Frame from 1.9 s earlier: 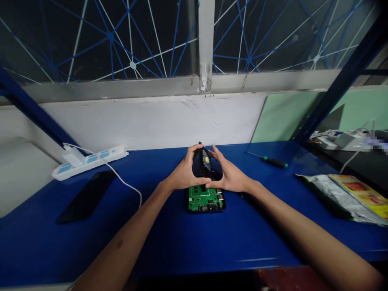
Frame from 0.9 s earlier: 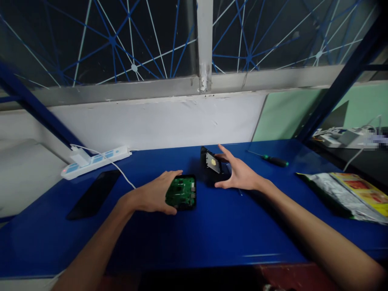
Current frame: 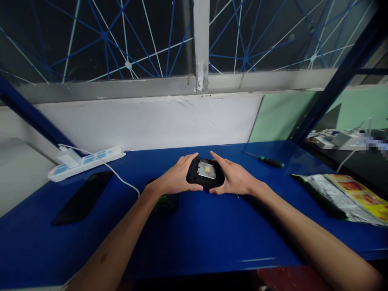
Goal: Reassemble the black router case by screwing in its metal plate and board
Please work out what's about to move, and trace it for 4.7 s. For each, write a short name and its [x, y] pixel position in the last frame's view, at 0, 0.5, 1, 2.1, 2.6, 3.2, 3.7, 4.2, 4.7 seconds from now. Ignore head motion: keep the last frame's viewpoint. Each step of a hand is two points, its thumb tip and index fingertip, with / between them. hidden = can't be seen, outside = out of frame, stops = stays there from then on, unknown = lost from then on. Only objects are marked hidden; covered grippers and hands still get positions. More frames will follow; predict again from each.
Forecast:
black router cover with metal plate: [206, 171] [204, 174] [194, 164] [212, 204] stops
small purple and red screwdriver: hidden hidden [230, 179] [235, 178] [228, 169] [219, 174] [218, 174] [218, 175] [219, 178]
left hand: [201, 189]/[198, 154] [200, 197]/[202, 156] [194, 182]/[189, 147] [210, 237]/[210, 186] [212, 238]/[210, 186] stops
right hand: [211, 193]/[211, 152] [211, 197]/[207, 152] [222, 159]/[221, 154] [226, 169]/[225, 163] [221, 159]/[222, 152] [220, 171]/[222, 157] [221, 171]/[222, 159] [221, 166]/[223, 155] [221, 167]/[223, 163]

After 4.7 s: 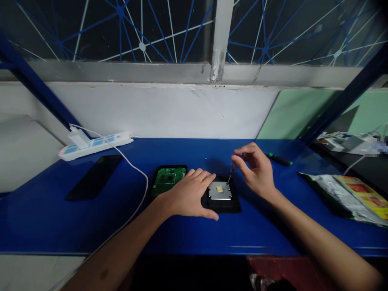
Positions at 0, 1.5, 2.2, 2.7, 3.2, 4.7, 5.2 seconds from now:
right hand: [234, 158]/[235, 154] [231, 163]/[229, 155] [231, 162]/[228, 153] [230, 162]/[228, 156] [232, 161]/[230, 154] [238, 159]/[231, 153] [241, 160]/[233, 156]

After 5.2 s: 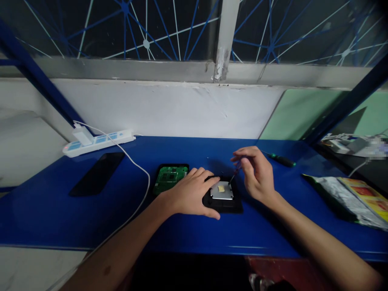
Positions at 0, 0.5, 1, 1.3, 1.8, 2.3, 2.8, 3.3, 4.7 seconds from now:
right hand: [244, 160]/[236, 156] [236, 160]/[234, 155] [242, 159]/[235, 151] [237, 159]/[236, 149] [238, 160]/[234, 151] [239, 159]/[238, 147] [238, 159]/[236, 146] [248, 153]/[247, 144] [245, 155]/[237, 146]

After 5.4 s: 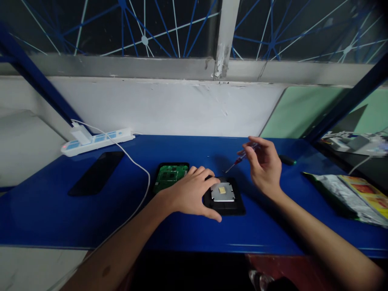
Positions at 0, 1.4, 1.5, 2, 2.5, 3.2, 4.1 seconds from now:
small purple and red screwdriver: [241, 158] [241, 169] [241, 170] [242, 177] stops
right hand: [247, 149]/[249, 140] [243, 159]/[244, 150] [245, 161]/[247, 152] [246, 167]/[247, 157] [245, 169]/[245, 162] [243, 170]/[242, 164] [250, 173]/[243, 166]

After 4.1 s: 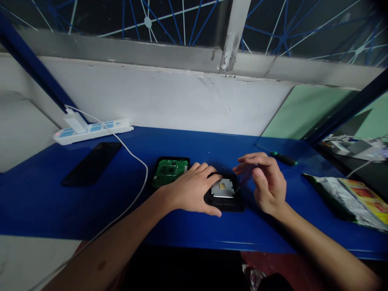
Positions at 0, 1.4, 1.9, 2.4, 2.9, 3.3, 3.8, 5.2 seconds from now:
right hand: [255, 171]/[247, 163] [244, 172]/[247, 167] [250, 171]/[246, 164] [258, 168]/[246, 162] [258, 167]/[251, 158] [248, 170]/[247, 158] [245, 172]/[246, 166] [252, 168]/[249, 154]

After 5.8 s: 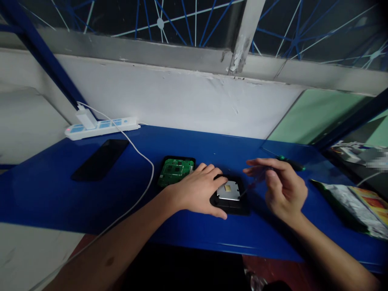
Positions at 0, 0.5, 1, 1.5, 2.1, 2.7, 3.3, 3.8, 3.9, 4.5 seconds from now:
small purple and red screwdriver: [255, 180] [252, 182] [252, 181] [250, 179] [251, 162] [252, 160] [238, 170] [228, 171] stops
left hand: [227, 221]/[229, 183] [227, 221]/[228, 183] [227, 221]/[228, 183] [227, 220]/[229, 183] [232, 197]/[225, 171] [230, 187]/[227, 167] [229, 220]/[225, 182] stops
right hand: [267, 172]/[259, 160] [254, 175]/[256, 165] [255, 175]/[256, 165] [256, 171]/[253, 157] [257, 162]/[265, 155] [260, 159]/[272, 153] [242, 161]/[246, 148] [232, 165]/[233, 154] stops

